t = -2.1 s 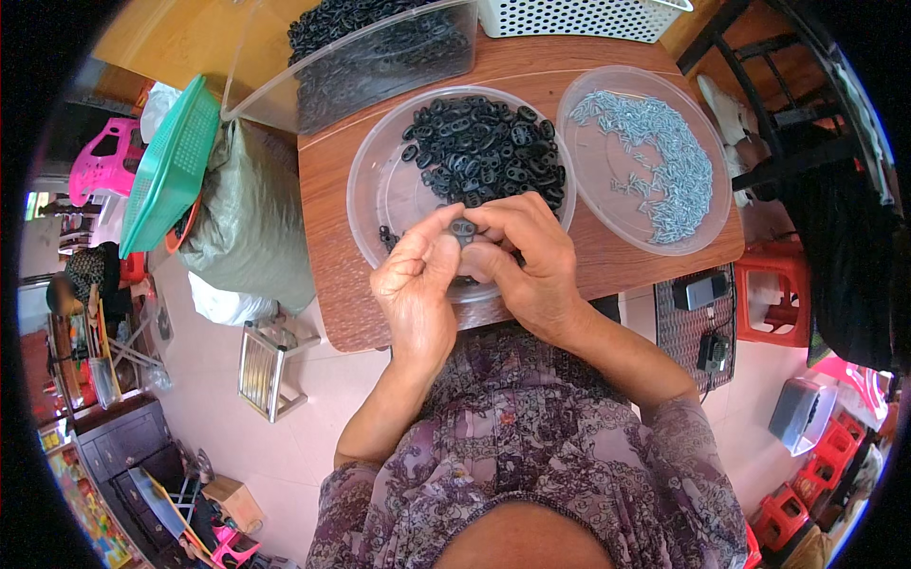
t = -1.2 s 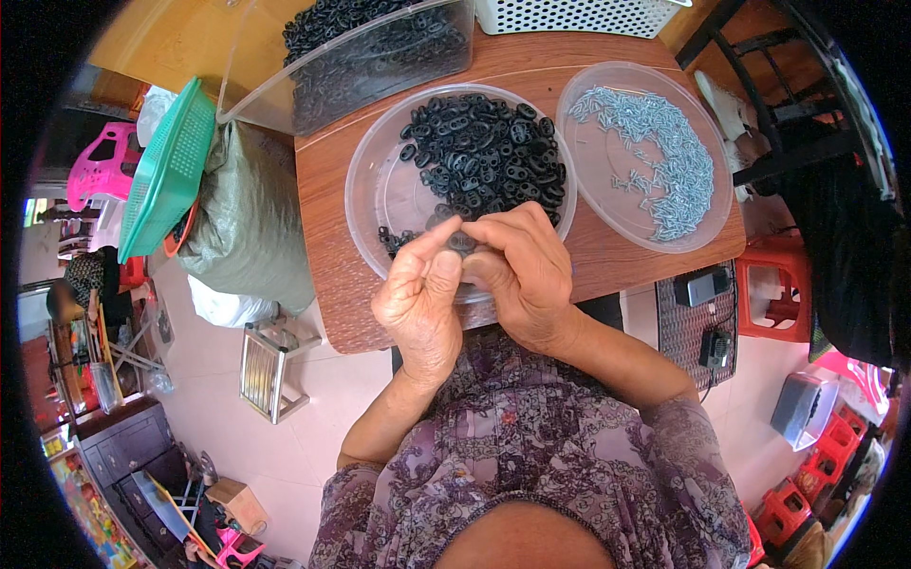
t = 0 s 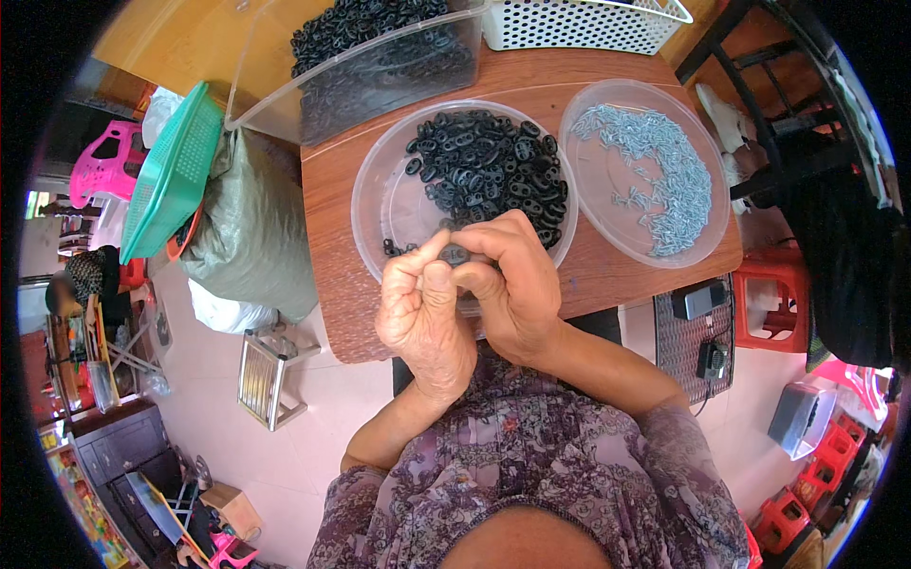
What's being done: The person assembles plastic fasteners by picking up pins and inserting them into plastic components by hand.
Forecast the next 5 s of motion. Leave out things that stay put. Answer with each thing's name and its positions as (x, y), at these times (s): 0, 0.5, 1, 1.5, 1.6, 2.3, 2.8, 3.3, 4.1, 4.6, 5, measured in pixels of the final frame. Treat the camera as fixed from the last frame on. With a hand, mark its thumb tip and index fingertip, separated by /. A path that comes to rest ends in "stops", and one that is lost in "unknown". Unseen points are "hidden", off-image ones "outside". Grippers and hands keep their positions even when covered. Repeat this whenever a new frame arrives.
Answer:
black oval plastic fastener: (454, 255) (452, 261) (541, 55) hidden hidden hidden hidden hidden hidden hidden hidden
small black plastic insert: hidden hidden hidden hidden hidden hidden (449, 247) (454, 244) (454, 248) (458, 259) (416, 250)
small silver metal pin: hidden hidden hidden hidden hidden hidden hidden (460, 241) (459, 243) (431, 244) (409, 245)
left hand: (440, 268)/(440, 241) (433, 268)/(440, 253) (382, 231)/(376, 208) (427, 246)/(438, 228) (425, 238)/(437, 220) (416, 253)/(422, 238) (438, 237)/(440, 236) (456, 247)/(456, 232) (448, 263)/(445, 243) (454, 269)/(449, 251) (414, 251)/(403, 226)
right hand: (455, 269)/(464, 236) (458, 267)/(466, 252) (553, 44)/(553, 38) (578, 60)/(580, 52) (611, 89)/(610, 86) (582, 156)/(588, 154) (565, 198)/(571, 194) (477, 242)/(477, 239) (469, 253)/(465, 227) (473, 261)/(461, 243) (441, 198)/(436, 183)

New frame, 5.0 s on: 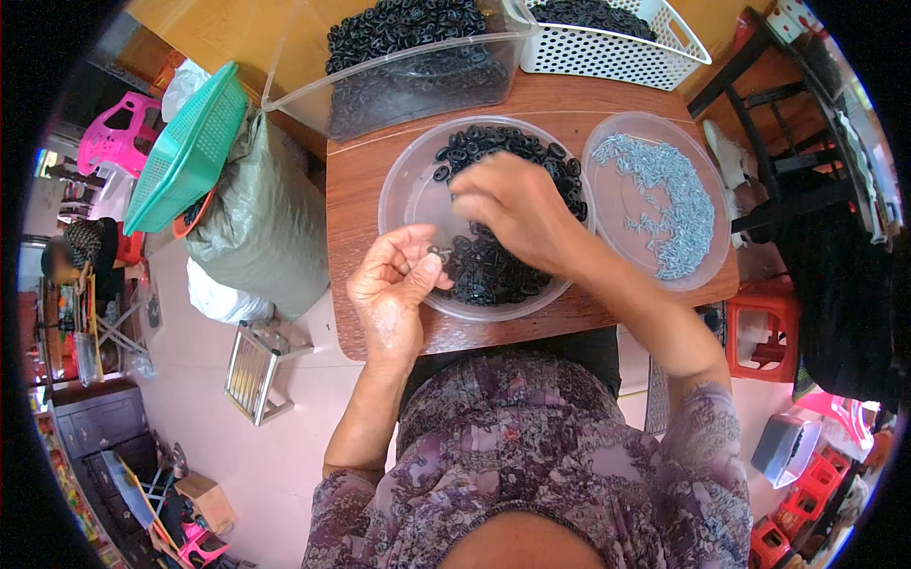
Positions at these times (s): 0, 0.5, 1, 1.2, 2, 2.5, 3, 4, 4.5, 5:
small black plastic insert: (440, 255) (432, 253) (440, 238) (445, 233) (471, 255) (475, 258) (475, 246) (484, 254) stops
black oval plastic ring: hidden hidden (457, 223) (457, 235) (482, 235) (482, 242) (477, 244) (485, 253) (486, 259) (483, 261)
small silver metal pin: (433, 249) (424, 246) (433, 232) (440, 230) (468, 249) (472, 253) hidden hidden hidden hidden
left hand: (438, 255)/(429, 230) (428, 251)/(421, 231) (433, 236)/(431, 224) (441, 234)/(438, 221) (462, 256)/(460, 238) (468, 263)/(465, 244) (471, 253)/(459, 230) (478, 260)/(478, 232) (475, 267)/(473, 238) (469, 265)/(468, 248)
right hand: (467, 207)/(464, 193) (435, 182)/(436, 174) (456, 207)/(454, 205) (465, 229)/(458, 226) (493, 234)/(484, 221) (494, 242)/(484, 228) (495, 247)/(486, 233) (497, 278)/(503, 248) (493, 280)/(501, 250) (490, 278)/(500, 250)

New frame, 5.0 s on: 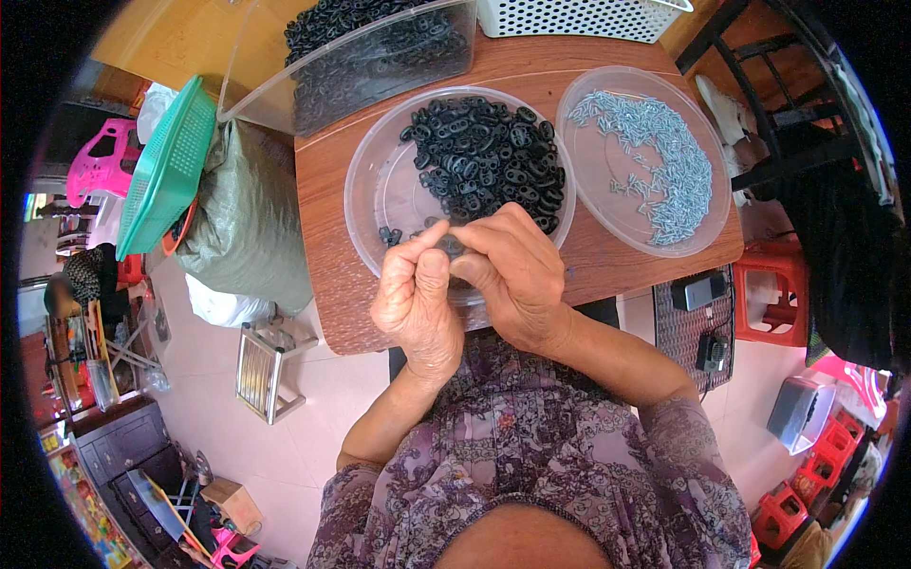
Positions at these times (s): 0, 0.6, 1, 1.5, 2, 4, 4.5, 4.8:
black oval plastic ring: (450, 246) (458, 227) hidden hidden hidden hidden hidden hidden
left hand: (435, 253)/(434, 234) (442, 232)/(445, 215) (411, 237)/(415, 214) (435, 227)/(435, 201) (426, 220)/(433, 207) (430, 234)/(437, 216) (436, 223)/(439, 215) (441, 226)/(444, 222)
right hand: (460, 263)/(465, 233) (466, 247)/(473, 240) outside (635, 121)/(632, 116) (628, 169)/(627, 161) (577, 181)/(578, 179) (481, 244)/(491, 240) (464, 237)/(474, 240)

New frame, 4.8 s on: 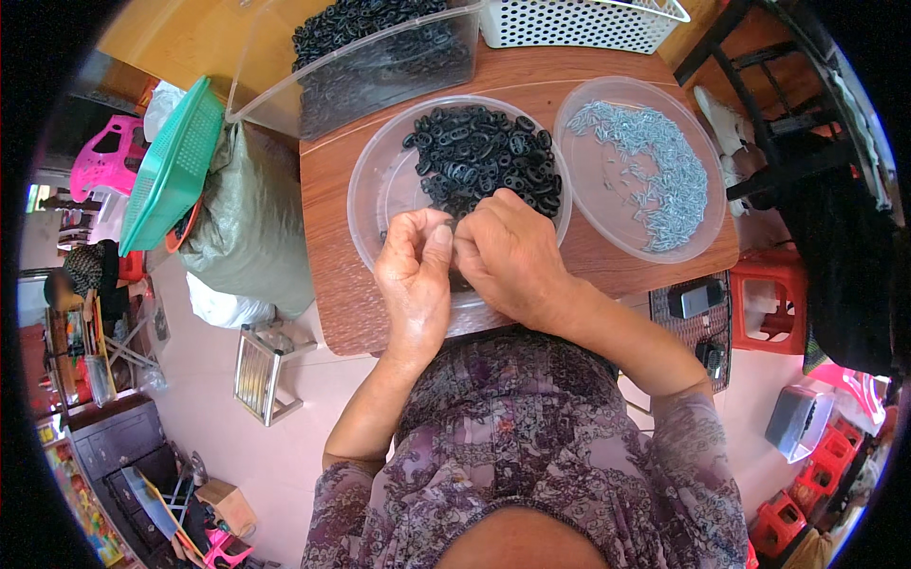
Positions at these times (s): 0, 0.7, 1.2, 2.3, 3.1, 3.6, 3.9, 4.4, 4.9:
right hand: (466, 239)/(475, 241) (463, 234)/(473, 232) (460, 235)/(474, 234) (466, 238)/(465, 239) (463, 219)/(466, 223) (463, 225)/(466, 225) (465, 235)/(466, 226) (465, 232)/(461, 217) (470, 230)/(460, 205)

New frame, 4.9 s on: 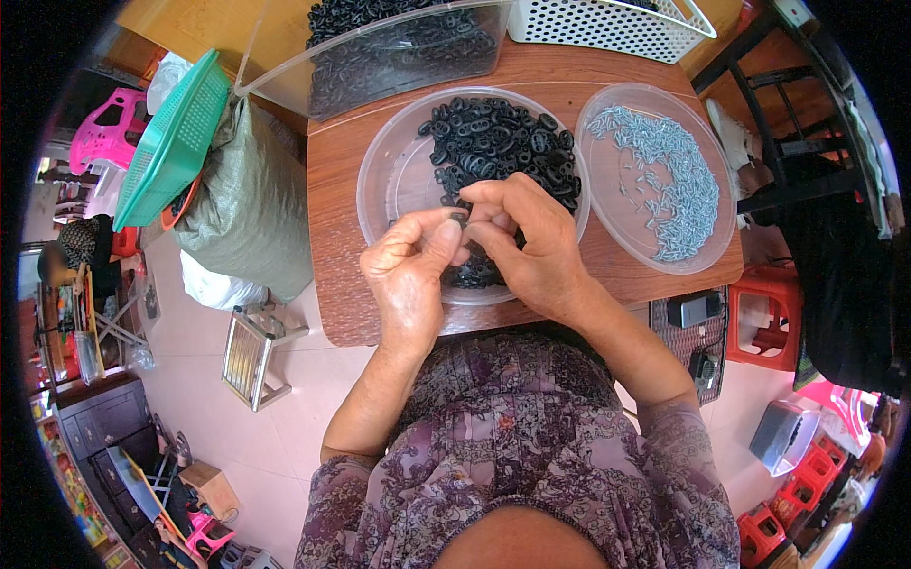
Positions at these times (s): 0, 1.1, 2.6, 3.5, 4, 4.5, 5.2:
small black plastic insert: (458, 218) (450, 216) (408, 228) (416, 218) (422, 202) (422, 209) (438, 231)
small silver metal pin: hidden (459, 218) (409, 217) (412, 207) (418, 194) (419, 202) (440, 225)
black oval plastic ring: hidden hidden hidden hidden (436, 219) (432, 232) (458, 214)
left hand: (454, 219)/(459, 217) (445, 220)/(449, 212) (400, 225)/(400, 212) (406, 214)/(406, 203) (414, 204)/(410, 194) (416, 216)/(408, 203) (430, 231)/(419, 211)
right hand: (482, 225)/(475, 199) (471, 234)/(471, 217) (492, 189)/(483, 186) (464, 197)/(470, 199) (451, 211)/(448, 222) (441, 232)/(444, 228) (475, 215)/(474, 200)

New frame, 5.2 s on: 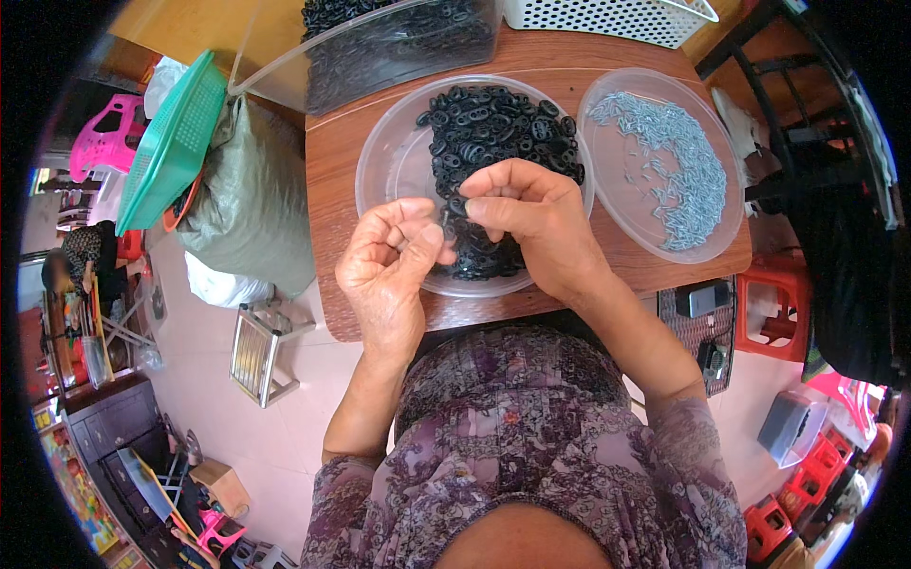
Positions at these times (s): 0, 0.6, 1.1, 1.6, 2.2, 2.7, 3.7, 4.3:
small black plastic insert: (438, 223) (450, 232) (450, 221) (450, 216) (453, 212) (459, 216) (457, 222) (462, 225)
black oval plastic ring: (458, 205) (454, 209) (452, 211) (452, 212) (453, 211) (459, 215) (457, 222) (462, 225)
left hand: (429, 223)/(419, 202) (447, 230)/(431, 201) (446, 231)/(428, 200) (441, 226)/(423, 204) (443, 223)/(423, 203) (451, 225)/(451, 195) (450, 236)/(439, 205) (453, 236)/(447, 203)
right hand: (475, 206)/(474, 190) (470, 208)/(467, 197) (469, 216)/(462, 200) (467, 217)/(460, 202) (465, 235)/(463, 210) (472, 243)/(474, 211) stops

